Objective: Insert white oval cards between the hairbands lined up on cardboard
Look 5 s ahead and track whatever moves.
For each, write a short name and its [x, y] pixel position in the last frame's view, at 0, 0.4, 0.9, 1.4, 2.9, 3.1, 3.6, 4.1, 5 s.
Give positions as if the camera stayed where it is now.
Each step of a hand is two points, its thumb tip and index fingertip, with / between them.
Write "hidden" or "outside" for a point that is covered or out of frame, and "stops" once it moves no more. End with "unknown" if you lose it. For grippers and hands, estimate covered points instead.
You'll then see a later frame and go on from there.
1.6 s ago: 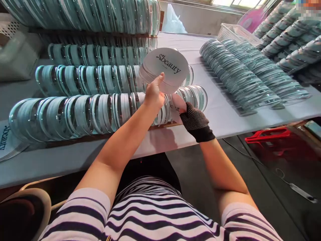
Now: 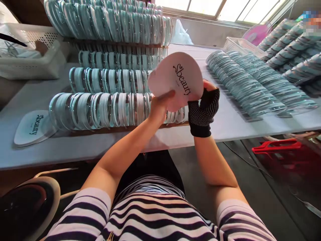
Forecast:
stack of white oval cards: [176, 81] [175, 82] [163, 69] [161, 69] [148, 73] [142, 69] [141, 70] [141, 70] [145, 67]
white oval card: hidden hidden [195, 123] [172, 111] hidden hidden hidden hidden hidden
white oval card: hidden hidden hidden hidden [192, 70] [170, 124] [160, 109] [158, 105] hidden
left hand: [174, 91]/[171, 88] [173, 92]/[169, 89] [160, 73]/[153, 67] [157, 72]/[153, 68] [152, 80]/[150, 74] [138, 69]/[135, 65] [140, 73]/[132, 69] [135, 74]/[133, 68] [146, 77]/[142, 70]
right hand: [191, 91]/[200, 76] [186, 96]/[196, 80] [202, 129]/[206, 123] [177, 113]/[179, 108] [192, 86]/[211, 76] [175, 127]/[179, 117] [167, 110]/[169, 110] [162, 108]/[162, 108] [176, 76]/[180, 69]

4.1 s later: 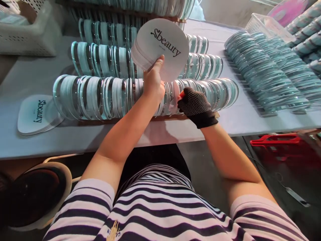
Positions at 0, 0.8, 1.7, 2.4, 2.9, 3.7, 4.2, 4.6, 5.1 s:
stack of white oval cards: [161, 50] [171, 46] [136, 47] [140, 51] [140, 52] [119, 44] [121, 49] stops
white oval card: hidden hidden [182, 114] [164, 97] [160, 99] hidden hidden hidden hidden
white oval card: hidden hidden hidden hidden hidden [179, 104] [146, 96] [144, 96] hidden
left hand: [155, 55]/[151, 46] [170, 60]/[167, 50] [133, 46]/[130, 40] [139, 58]/[134, 48] [137, 54]/[130, 46] [118, 50]/[116, 39] [117, 54]/[115, 42] [117, 53]/[114, 44] [119, 55]/[111, 42]
right hand: [181, 99]/[180, 99] [210, 60]/[213, 50] [191, 122]/[192, 111] [168, 103]/[169, 102] [165, 98]/[163, 102] [190, 117]/[209, 84] [146, 106]/[151, 90] [148, 106]/[148, 105] [135, 104]/[139, 106]

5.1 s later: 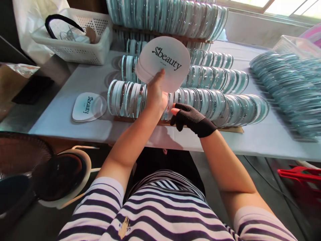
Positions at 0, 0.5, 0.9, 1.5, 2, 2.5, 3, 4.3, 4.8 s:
stack of white oval cards: [164, 64] [162, 63] [101, 43] [137, 72] [134, 74] [151, 59] [147, 60] [149, 57] [136, 65]
white oval card: hidden hidden hidden hidden [180, 67] [165, 113] [161, 99] hidden hidden
left hand: [162, 68]/[156, 59] [156, 66]/[155, 63] [107, 62]/[103, 53] [140, 84]/[123, 71] [141, 79]/[132, 69] [149, 61]/[149, 53] [144, 61]/[146, 57] [147, 66]/[143, 52] [139, 76]/[131, 67]
right hand: [170, 108]/[170, 110] [166, 98]/[170, 110] [174, 110]/[176, 95] [177, 96]/[185, 69] [189, 90]/[192, 81] [169, 116]/[168, 105] [165, 103]/[166, 103] [175, 77]/[175, 62] [153, 88]/[161, 53]

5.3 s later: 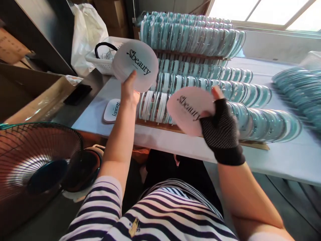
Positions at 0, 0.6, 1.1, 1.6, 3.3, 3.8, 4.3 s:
stack of white oval cards: [135, 65] [144, 74] [145, 80] [146, 82] [113, 95] [114, 109] [114, 109]
white oval card: [192, 111] [172, 117] [163, 110] hidden hidden hidden hidden
white oval card: hidden hidden hidden hidden [179, 90] [163, 111] [156, 111]
left hand: [138, 72]/[132, 64] [142, 74]/[140, 69] [142, 81]/[141, 76] [142, 84]/[143, 79] [115, 95]/[102, 87] [141, 99]/[135, 90] [147, 100]/[147, 92]
right hand: [205, 110]/[213, 86] [173, 115]/[174, 97] [163, 115]/[165, 99] [164, 115]/[165, 101] [188, 95]/[196, 69] [171, 110]/[173, 90] [160, 111]/[161, 92]

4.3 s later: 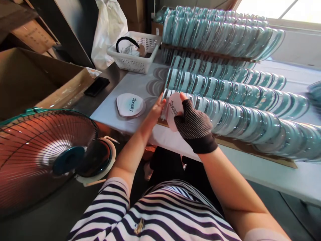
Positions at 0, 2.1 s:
left hand: [165, 99]/[165, 90] [170, 107]/[168, 97]
right hand: [180, 111]/[183, 91] outside

